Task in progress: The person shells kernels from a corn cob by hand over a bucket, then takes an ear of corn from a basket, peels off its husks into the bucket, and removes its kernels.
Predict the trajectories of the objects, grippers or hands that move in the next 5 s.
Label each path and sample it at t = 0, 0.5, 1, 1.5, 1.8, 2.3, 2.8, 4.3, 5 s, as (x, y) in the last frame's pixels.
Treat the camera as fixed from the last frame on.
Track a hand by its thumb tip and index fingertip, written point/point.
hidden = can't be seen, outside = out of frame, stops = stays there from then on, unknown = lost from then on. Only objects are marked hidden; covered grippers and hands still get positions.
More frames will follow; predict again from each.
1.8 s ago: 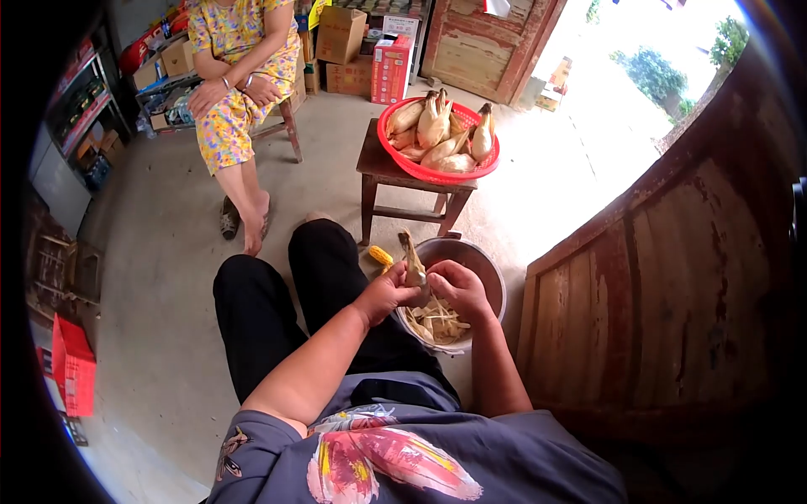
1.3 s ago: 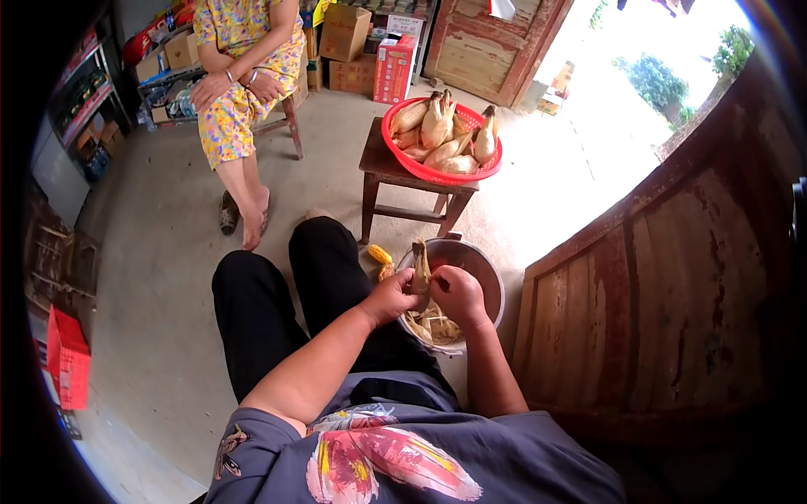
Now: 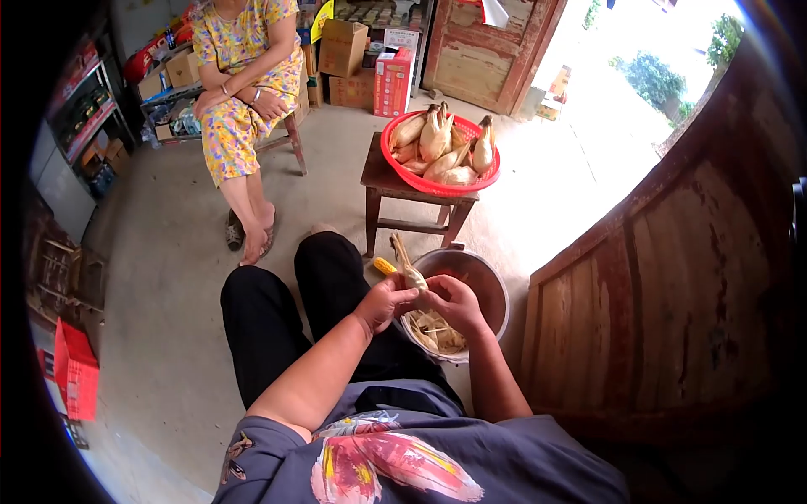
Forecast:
small ear of corn with pale husk: (411, 276) (416, 274) (421, 282) (423, 288) (424, 287) (414, 287) (416, 287) (420, 296) (404, 281)
left hand: (416, 292)/(421, 276) (425, 293)/(425, 280) (426, 303)/(429, 289) (425, 309)/(428, 294) (428, 309)/(428, 291) (427, 304)/(425, 284) (423, 303)/(425, 280) (420, 306)/(427, 281) (412, 293)/(412, 271)
right hand: (424, 295)/(425, 287) (434, 292)/(436, 289) (436, 294)/(436, 290) (435, 293)/(437, 292) (435, 297)/(438, 296) (449, 295)/(448, 300) (450, 301)/(447, 299) (437, 294)/(433, 286) (444, 279)/(436, 281)

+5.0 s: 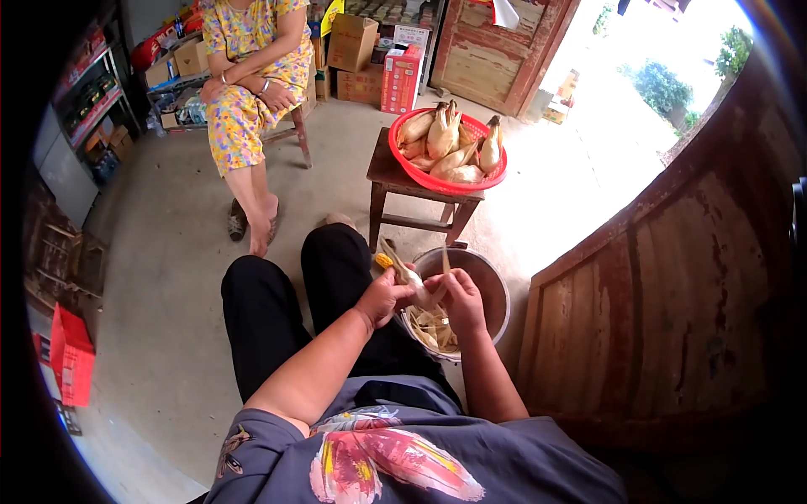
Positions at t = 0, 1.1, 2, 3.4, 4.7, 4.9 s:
small ear of corn with pale husk: (407, 277) (431, 289) (435, 295) (435, 290) (465, 282) (486, 279)
left hand: (415, 290)/(416, 268) (421, 285)/(423, 281) (422, 285)/(423, 286) (425, 299)/(426, 302) (432, 316)/(429, 314) (432, 327)/(431, 323)
right hand: (447, 277)/(439, 278) (417, 307)/(438, 288) (421, 314)/(437, 297) (439, 302)/(440, 297) (476, 280)/(460, 275) (500, 274)/(481, 267)

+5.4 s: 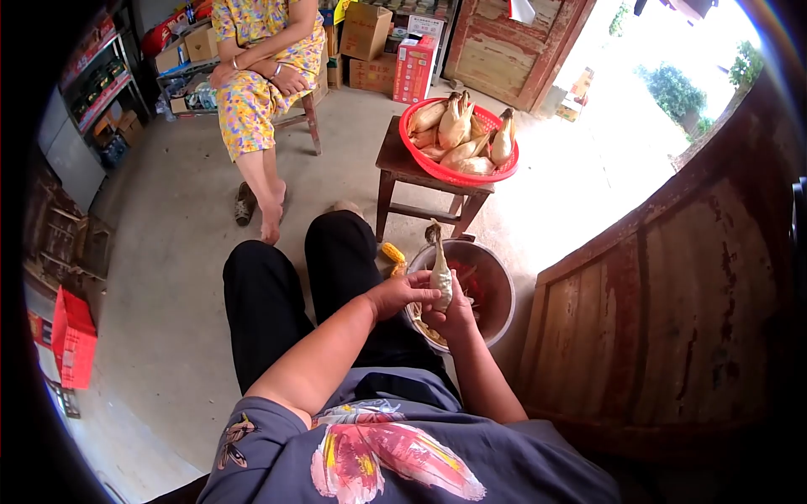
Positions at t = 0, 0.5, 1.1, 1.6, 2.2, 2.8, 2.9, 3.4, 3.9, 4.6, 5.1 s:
small ear of corn with pale husk: (440, 277) (438, 274) (438, 279) (429, 264) (438, 283) (427, 268) (427, 266) (437, 280) (441, 281) (443, 289) (427, 271)
left hand: (438, 294)/(448, 283) (439, 287)/(442, 280) (442, 295)/(444, 286) (435, 277)/(437, 269) (437, 299)/(446, 281) (435, 286)/(436, 268) (434, 281)/(434, 267) (443, 301)/(444, 279) (436, 303)/(444, 282) (442, 307)/(445, 297) (436, 286)/(434, 269)
right hand: (454, 272)/(430, 287) (451, 271)/(451, 268) (447, 282)/(448, 282) (462, 306)/(467, 299) (447, 280)/(450, 280) (456, 281)/(455, 283) (457, 290)/(459, 292) (448, 278)/(448, 280) (444, 283)/(447, 287) (448, 302)/(443, 295) (449, 298)/(448, 299)

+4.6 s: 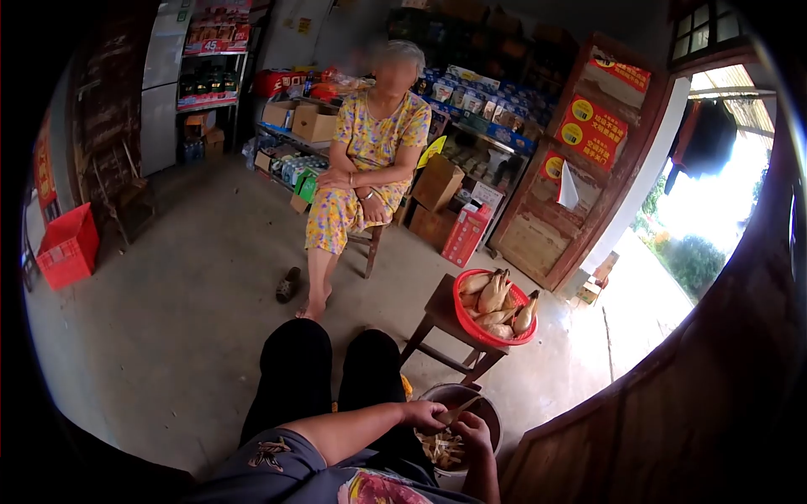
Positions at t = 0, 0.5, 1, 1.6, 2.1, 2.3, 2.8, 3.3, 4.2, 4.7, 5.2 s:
small ear of corn with pale husk: (451, 415) (441, 399) (441, 399) (446, 412) (449, 410) (443, 404) (441, 402) (444, 412) (447, 407) (445, 408) (440, 404)
left hand: (446, 428)/(449, 422) (446, 411)/(447, 400) (443, 407)/(446, 398) (439, 422)/(451, 412) (446, 424)/(452, 414) (443, 416)/(450, 405) (443, 402)/(448, 398) (441, 420)/(457, 407) (444, 419)/(452, 409) (444, 413)/(451, 403) (439, 406)/(447, 397)
right hand: (453, 424)/(451, 419) (449, 426)/(448, 427) (454, 425)/(453, 424) (457, 412)/(457, 411) (457, 417)/(456, 417) (455, 425)/(457, 426) (457, 438)/(457, 441) (457, 407)/(457, 405) (459, 413)/(459, 410) (459, 423)/(462, 424) (459, 432)/(462, 430)

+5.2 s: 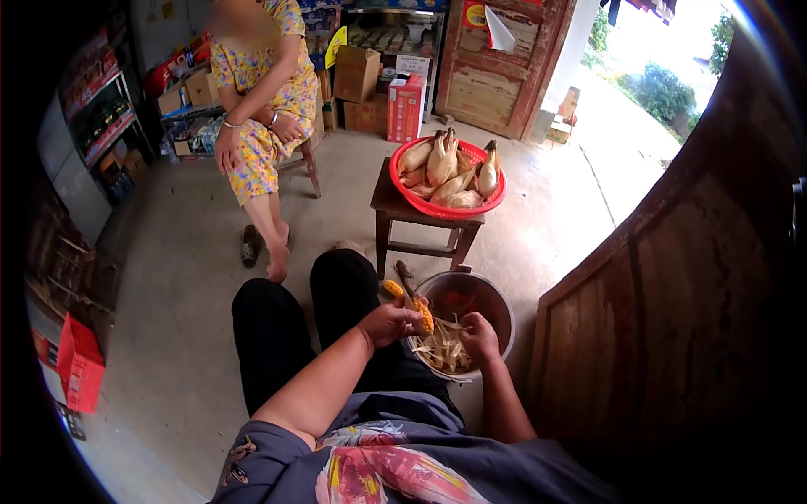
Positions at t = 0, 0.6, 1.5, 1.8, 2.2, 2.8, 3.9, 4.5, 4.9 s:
small ear of corn with pale husk: (420, 311) (419, 295) (424, 302) (425, 303) (425, 307) (428, 315) (435, 317) (425, 313) (422, 306)
left hand: (418, 314)/(426, 300) (417, 309)/(423, 292) (427, 316)/(428, 296) (428, 318)/(428, 298) (432, 322)/(432, 302) (432, 329)/(436, 309) (437, 336)/(445, 320) (435, 323)/(436, 309) (430, 323)/(433, 304)
right hand: (459, 329)/(462, 326) (431, 312)/(434, 306) (437, 313)/(440, 312) (441, 311)/(443, 310) (446, 311)/(447, 309) (436, 314)/(437, 311) (445, 321)/(442, 319) (450, 325)/(456, 327) (461, 325)/(463, 321)

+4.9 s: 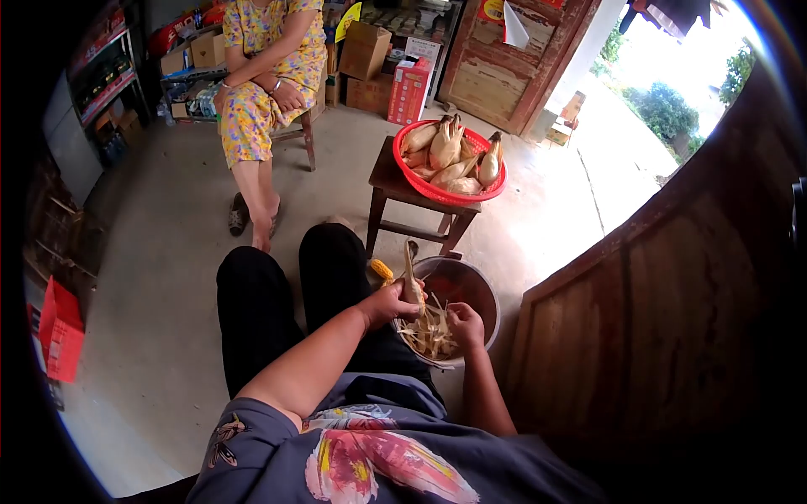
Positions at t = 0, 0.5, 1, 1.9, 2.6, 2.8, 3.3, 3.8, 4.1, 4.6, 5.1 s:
small ear of corn with pale husk: (412, 290) (421, 301) (428, 302) (417, 300) (422, 308) (425, 309) (431, 308) (427, 309) (419, 304) (412, 298) (419, 300)
left hand: (419, 307)/(423, 288) (422, 322)/(432, 303) (429, 320)/(435, 308) (424, 314)/(429, 292) (421, 329)/(433, 314) (418, 329)/(433, 314) (420, 328)/(430, 315) (428, 330)/(430, 316) (425, 320)/(428, 303) (423, 300)/(424, 296) (429, 317)/(431, 300)
right hand: (448, 313)/(450, 309) (434, 301)/(433, 297) (436, 312)/(436, 310) (442, 305)/(441, 303) (428, 314)/(429, 308) (428, 315)/(429, 307) (435, 323)/(432, 315) (433, 316)/(430, 314) (433, 316)/(438, 316) (442, 316)/(445, 318) (435, 301)/(433, 297)

